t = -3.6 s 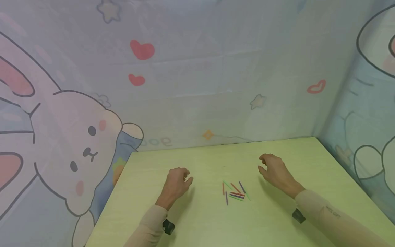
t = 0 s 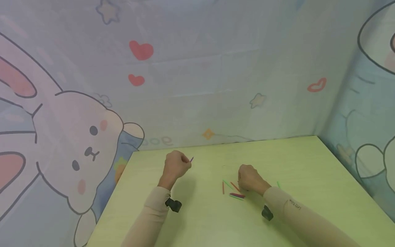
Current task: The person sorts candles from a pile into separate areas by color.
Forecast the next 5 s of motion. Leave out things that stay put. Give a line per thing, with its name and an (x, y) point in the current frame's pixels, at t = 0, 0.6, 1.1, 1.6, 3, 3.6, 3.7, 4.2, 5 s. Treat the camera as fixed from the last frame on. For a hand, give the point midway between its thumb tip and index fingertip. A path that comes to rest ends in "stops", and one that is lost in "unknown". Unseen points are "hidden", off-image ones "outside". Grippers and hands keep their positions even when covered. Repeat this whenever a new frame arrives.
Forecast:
purple candle: (191, 161) (171, 161) (163, 164) (156, 169) (151, 181) (152, 179) (152, 180) (150, 182) (150, 182)
left hand: (189, 162) (170, 163) (162, 165) (156, 170) (151, 180) (154, 177) (157, 175) (202, 172) (234, 189)

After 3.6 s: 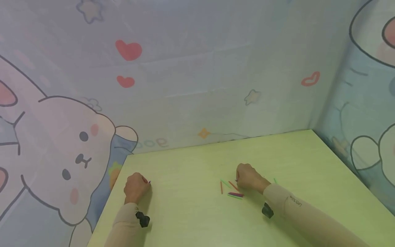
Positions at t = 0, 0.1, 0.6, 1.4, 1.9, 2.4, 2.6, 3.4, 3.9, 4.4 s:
purple candle: (236, 180) (236, 181) (237, 181) (237, 181) (237, 181) (237, 181) (237, 181) (237, 180) (236, 179) (234, 162)
left hand: (149, 181) (153, 179) (199, 173) (232, 188) (230, 191) (234, 192) (235, 193) (235, 193) (228, 198) (227, 199)
right hand: (239, 179) (239, 178) (238, 179) (237, 178) (238, 177) (238, 177) (237, 178) (237, 178) (236, 177) (231, 162)

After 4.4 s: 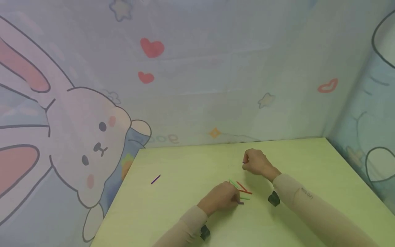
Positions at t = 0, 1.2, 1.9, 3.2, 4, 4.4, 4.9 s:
purple candle: (244, 163) (229, 151) (208, 152) (197, 159) (192, 162) (188, 165) (182, 165)
purple candle: (241, 203) (240, 204) (240, 206) (239, 214) (235, 218) (234, 221) (232, 224)
left hand: (235, 198) (234, 199) (233, 201) (231, 209) (229, 213) (227, 215) (225, 218)
right hand: (241, 163) (227, 151) (208, 153) (199, 157) (194, 160) (190, 162) (184, 163)

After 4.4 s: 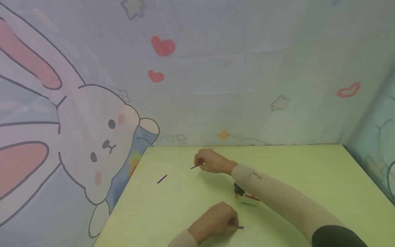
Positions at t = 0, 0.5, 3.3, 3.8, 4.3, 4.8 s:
purple candle: (195, 167) (189, 167) (172, 189) stops
purple candle: (240, 227) (238, 230) hidden (236, 234) stops
right hand: (197, 164) (191, 164) (180, 169) (196, 159) (214, 152) (239, 169)

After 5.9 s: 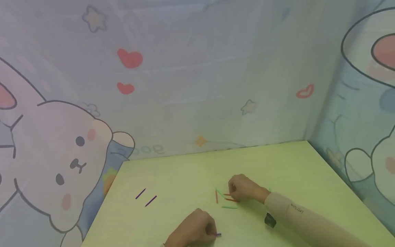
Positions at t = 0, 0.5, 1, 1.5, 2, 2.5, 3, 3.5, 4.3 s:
purple candle: (218, 235) (205, 211) (187, 194) (156, 183) (147, 191) (148, 194) (148, 195) (148, 197) (146, 199)
left hand: (212, 229) (202, 208) (184, 192) (157, 183) (148, 189) (148, 192) (148, 193) (170, 187) (213, 190)

